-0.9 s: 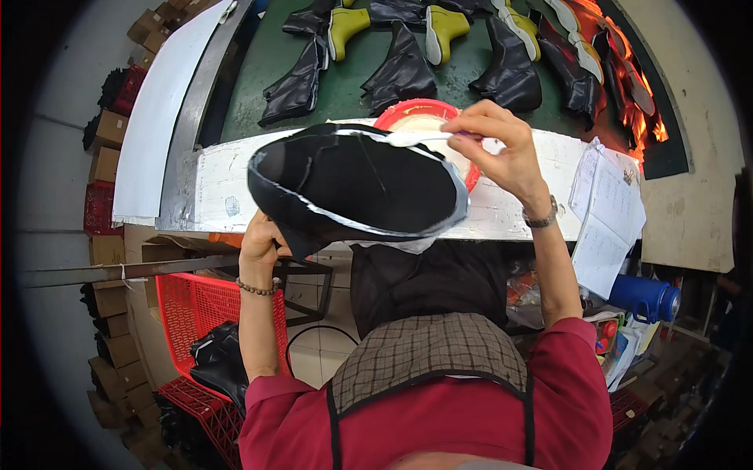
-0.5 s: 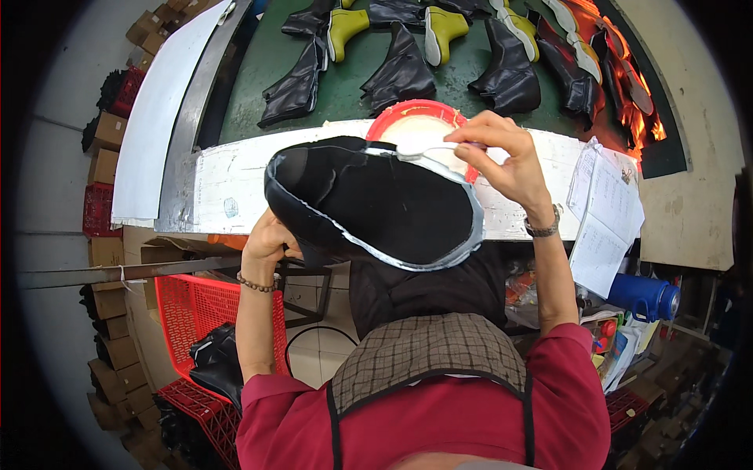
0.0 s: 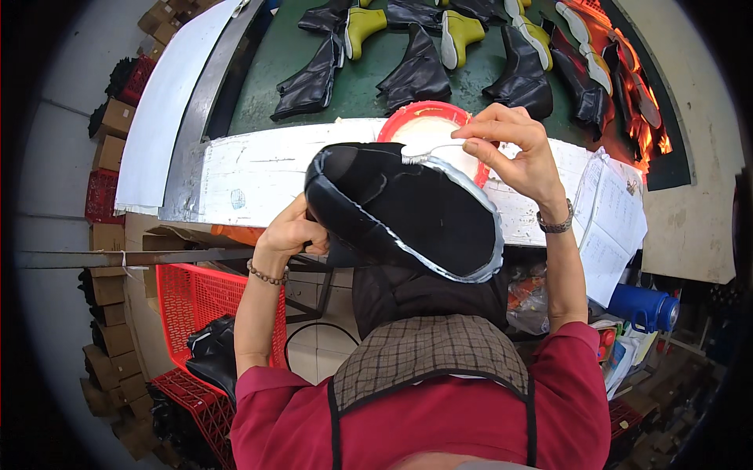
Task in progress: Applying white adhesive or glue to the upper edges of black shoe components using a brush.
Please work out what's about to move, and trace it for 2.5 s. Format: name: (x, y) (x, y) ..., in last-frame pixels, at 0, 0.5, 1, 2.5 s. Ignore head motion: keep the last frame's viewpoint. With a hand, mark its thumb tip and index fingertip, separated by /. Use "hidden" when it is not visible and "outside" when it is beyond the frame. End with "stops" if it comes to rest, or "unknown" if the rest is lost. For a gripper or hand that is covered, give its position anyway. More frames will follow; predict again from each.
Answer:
black boot upper: (400, 211) (411, 215) (239, 137) (208, 37)
white glue brush: (445, 146) (430, 143) (510, 140) (501, 143)
left hand: (319, 238)/(342, 202) (330, 242)/(354, 206) (254, 175)/(260, 167) unknown
right hand: (471, 147)/(464, 136) (453, 143)/(446, 131) (509, 156)/(504, 158) (504, 161)/(501, 159)

